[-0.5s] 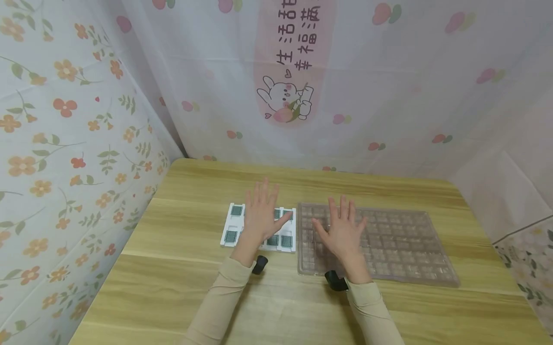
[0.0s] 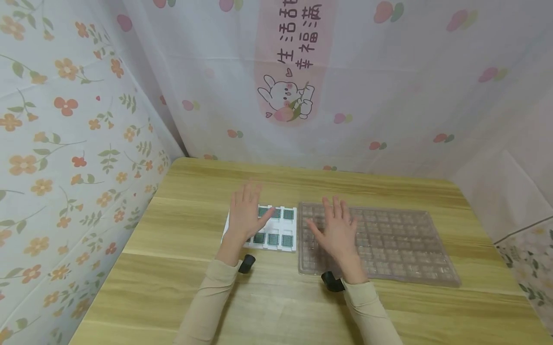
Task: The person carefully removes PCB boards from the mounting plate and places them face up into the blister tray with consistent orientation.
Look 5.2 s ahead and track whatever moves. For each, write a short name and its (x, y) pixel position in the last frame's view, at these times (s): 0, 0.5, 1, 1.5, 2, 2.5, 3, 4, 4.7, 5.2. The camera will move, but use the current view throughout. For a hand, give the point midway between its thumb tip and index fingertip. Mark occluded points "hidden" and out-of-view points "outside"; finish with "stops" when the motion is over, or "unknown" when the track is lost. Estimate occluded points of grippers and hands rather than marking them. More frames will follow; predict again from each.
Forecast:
small green square PCB: (287, 241) (287, 241) (287, 241) (287, 241) (287, 241) (287, 241) (288, 240) (293, 234) (304, 223) (309, 217)
left hand: (270, 196) (249, 199) (234, 208) (232, 216) stops
right hand: (320, 210) (306, 220) (295, 235) (291, 242) (290, 243) (290, 243) (290, 242) (297, 236) (307, 224) (312, 219)

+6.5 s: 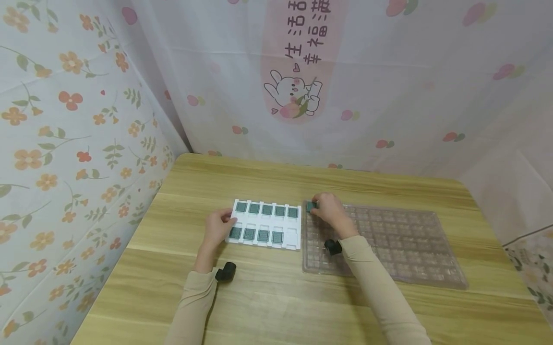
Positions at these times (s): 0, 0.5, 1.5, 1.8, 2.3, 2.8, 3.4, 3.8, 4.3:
right hand: (315, 207) (315, 208) (315, 208) (315, 208) (315, 209) (314, 208) (311, 210) (307, 214) (294, 224)

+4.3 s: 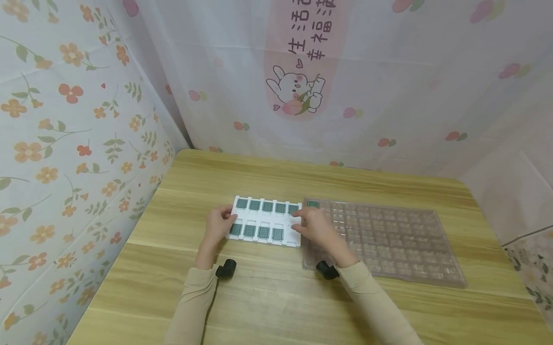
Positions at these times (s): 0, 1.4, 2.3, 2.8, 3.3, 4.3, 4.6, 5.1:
small green square PCB: (277, 234) (278, 234) (281, 231) (289, 229) (299, 227) (321, 219) (325, 213) (326, 206)
right hand: (295, 222) (281, 235) (284, 233) (293, 230) (302, 230) (323, 222) (328, 215) (329, 208)

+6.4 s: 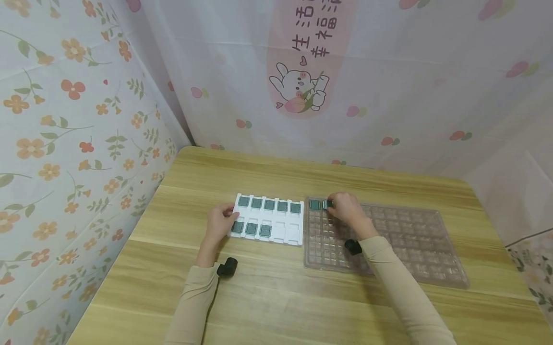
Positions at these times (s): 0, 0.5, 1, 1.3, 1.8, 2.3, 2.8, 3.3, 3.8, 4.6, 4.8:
right hand: (331, 206) (332, 205) (332, 206) (331, 206) (331, 206) (329, 208) (325, 212) (317, 216) (306, 221) (288, 227) (284, 230)

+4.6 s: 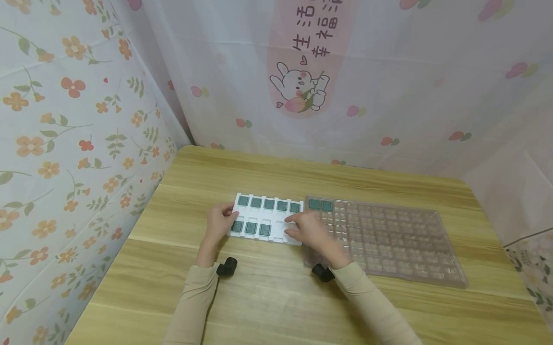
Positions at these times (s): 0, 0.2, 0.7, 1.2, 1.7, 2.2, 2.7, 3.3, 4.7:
small green square PCB: (264, 229) (264, 229) (264, 229) (264, 229) (264, 229) (265, 229) (265, 230) (270, 226) (291, 218)
right hand: (288, 227) (283, 229) (274, 231) (271, 231) (269, 230) (269, 231) (269, 230) (274, 228) (295, 220)

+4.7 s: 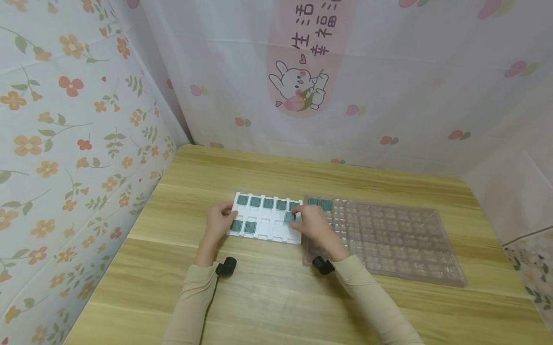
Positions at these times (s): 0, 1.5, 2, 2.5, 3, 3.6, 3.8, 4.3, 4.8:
small green square PCB: (290, 218) (312, 211) stops
right hand: (294, 219) (317, 213) (317, 214) (318, 215) (318, 215) (318, 215) (317, 215) stops

